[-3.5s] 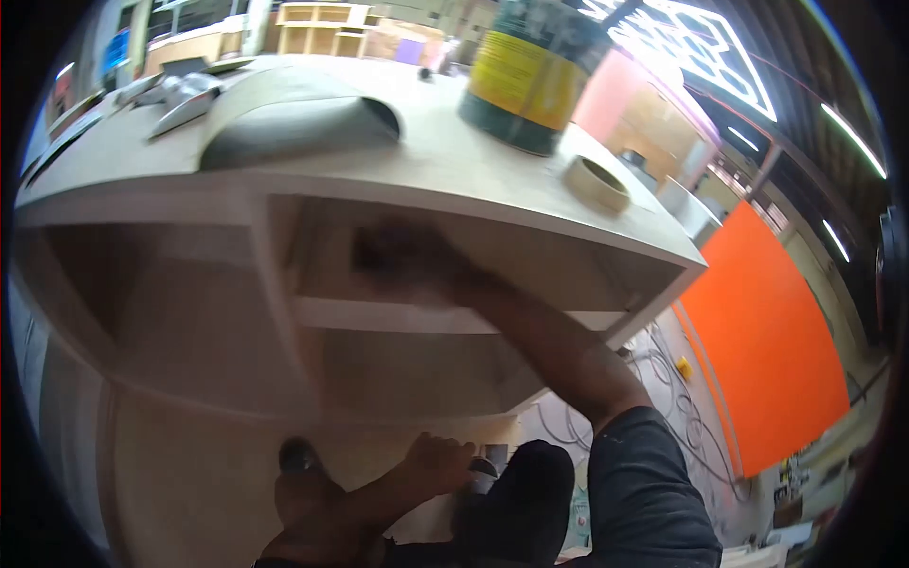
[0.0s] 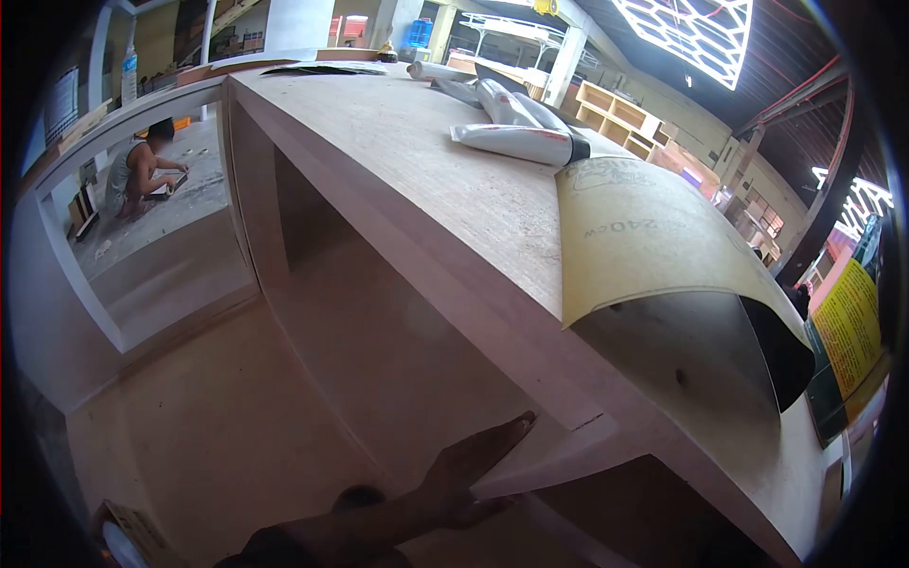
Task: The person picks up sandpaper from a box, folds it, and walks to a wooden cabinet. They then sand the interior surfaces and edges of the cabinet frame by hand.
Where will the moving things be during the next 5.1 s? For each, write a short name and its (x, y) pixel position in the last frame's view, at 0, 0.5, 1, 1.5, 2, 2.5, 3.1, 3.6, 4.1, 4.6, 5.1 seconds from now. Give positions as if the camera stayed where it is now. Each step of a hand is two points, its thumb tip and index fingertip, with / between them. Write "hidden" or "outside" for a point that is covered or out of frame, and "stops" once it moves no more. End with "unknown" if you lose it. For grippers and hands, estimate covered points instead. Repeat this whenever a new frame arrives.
folded black sandpaper: hidden hidden hidden (706, 516) (635, 448) (712, 544) hidden outside outside outside hidden
left hand: (518, 495)/(522, 425) (517, 500)/(517, 432) (513, 500)/(507, 433) (507, 485)/(501, 460) (508, 483)/(493, 476) (515, 485)/(505, 454) (328, 510)/(335, 479) unknown

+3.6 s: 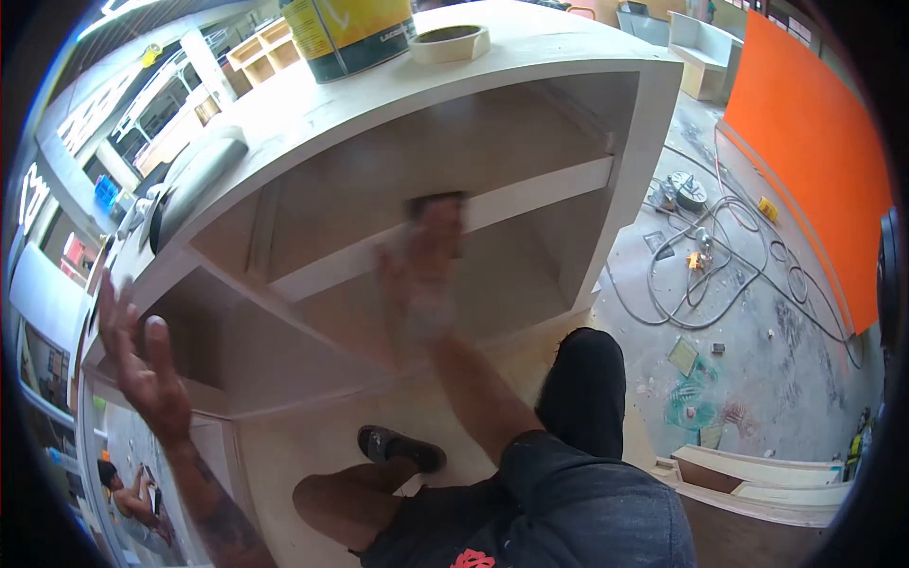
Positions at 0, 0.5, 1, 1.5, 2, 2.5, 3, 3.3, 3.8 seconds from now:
folded black sandpaper: (435, 207) (411, 243) (570, 179) (673, 44) (638, 230) (612, 252) (655, 187) (662, 77) (582, 35)
left hand: (147, 323)/(124, 280) (131, 203)/(135, 193) (148, 222)/(143, 198) (149, 212)/(151, 196) (140, 218)/(139, 201) (135, 221)/(139, 204) (138, 214)/(141, 205) (141, 224)/(139, 211) (145, 216)/(139, 206)
right hand: (403, 236)/(462, 204) (361, 265)/(419, 234) (537, 171)/(584, 176) (637, 67)/(681, 48) (627, 206)/(639, 223) (607, 248)/(623, 243) (632, 190)/(666, 176) (637, 101)/(678, 82) (541, 67)/(608, 32)

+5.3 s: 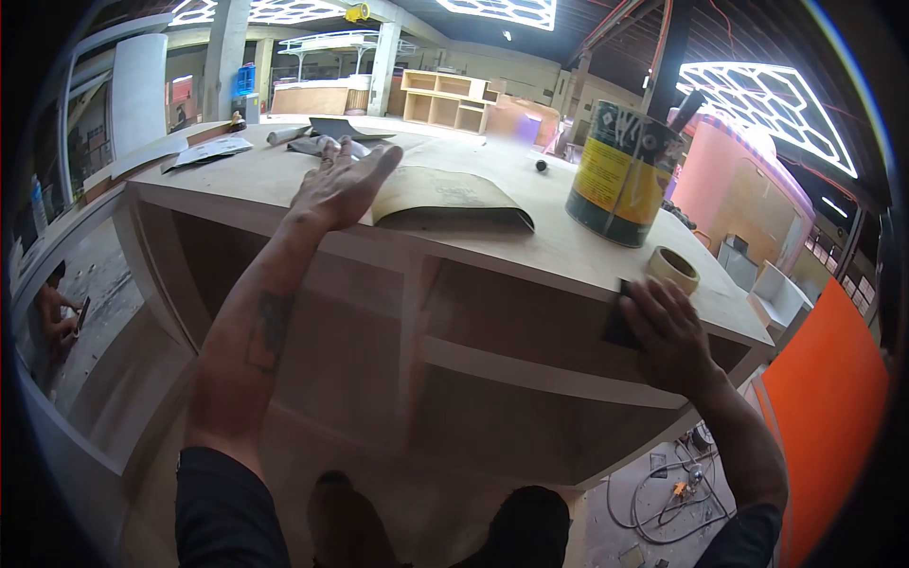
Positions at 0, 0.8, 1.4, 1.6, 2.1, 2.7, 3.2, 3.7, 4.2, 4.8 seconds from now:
folded black sandpaper: (625, 315) (567, 310) (456, 277) (323, 250) (335, 246) (398, 262) (385, 303) (396, 326) (508, 364) (444, 354)
left hand: (397, 157)/(374, 144) (406, 206)/(383, 143) (306, 205)/(296, 163) (326, 360)/(322, 343) (321, 384)/(313, 370) (299, 364)/(297, 356) (305, 369)/(302, 363) (304, 368)/(305, 360) (304, 370)/(305, 361) (359, 370)/(357, 361)
right hand: (632, 337)/(617, 302) (598, 331)/(574, 292) (494, 302)/(446, 261) (358, 271)/(315, 236) (365, 278)/(316, 233) (445, 266)/(377, 245) (415, 334)/(385, 299) (424, 354)/(393, 327) (528, 393)/(502, 363) (465, 383)/(446, 353)

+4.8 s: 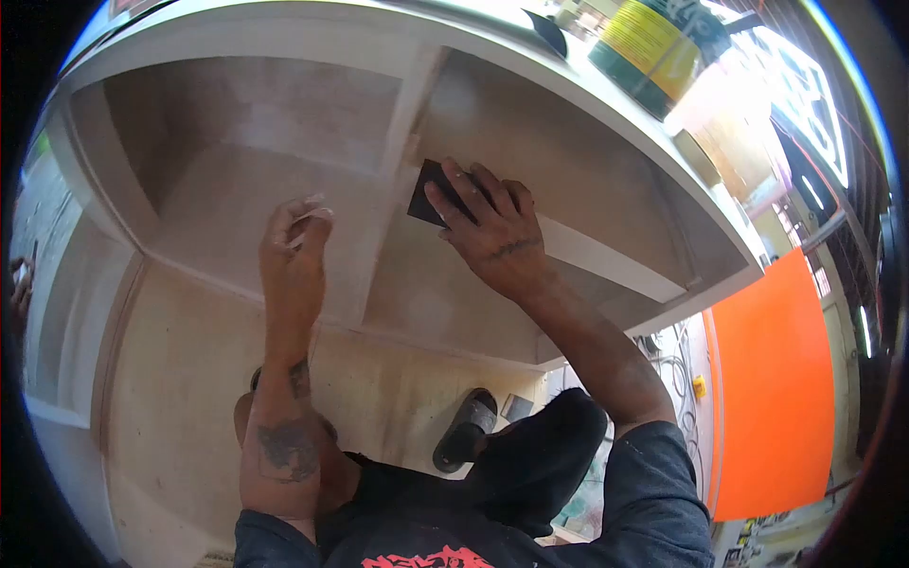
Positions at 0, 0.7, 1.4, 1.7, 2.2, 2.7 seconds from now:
folded black sandpaper: (438, 195) (422, 201) (468, 199) (494, 154) (506, 141) (488, 281)
left hand: (325, 214)/(321, 204) (300, 219)/(290, 211) (318, 230)/(302, 211) (319, 227)/(302, 208) (319, 222)/(303, 203) (388, 206)/(367, 188)
right hand: (460, 234)/(442, 192) (441, 226)/(409, 199) (482, 231)/(452, 194) (503, 172)/(497, 142) (502, 169)/(497, 138) (516, 318)/(489, 274)

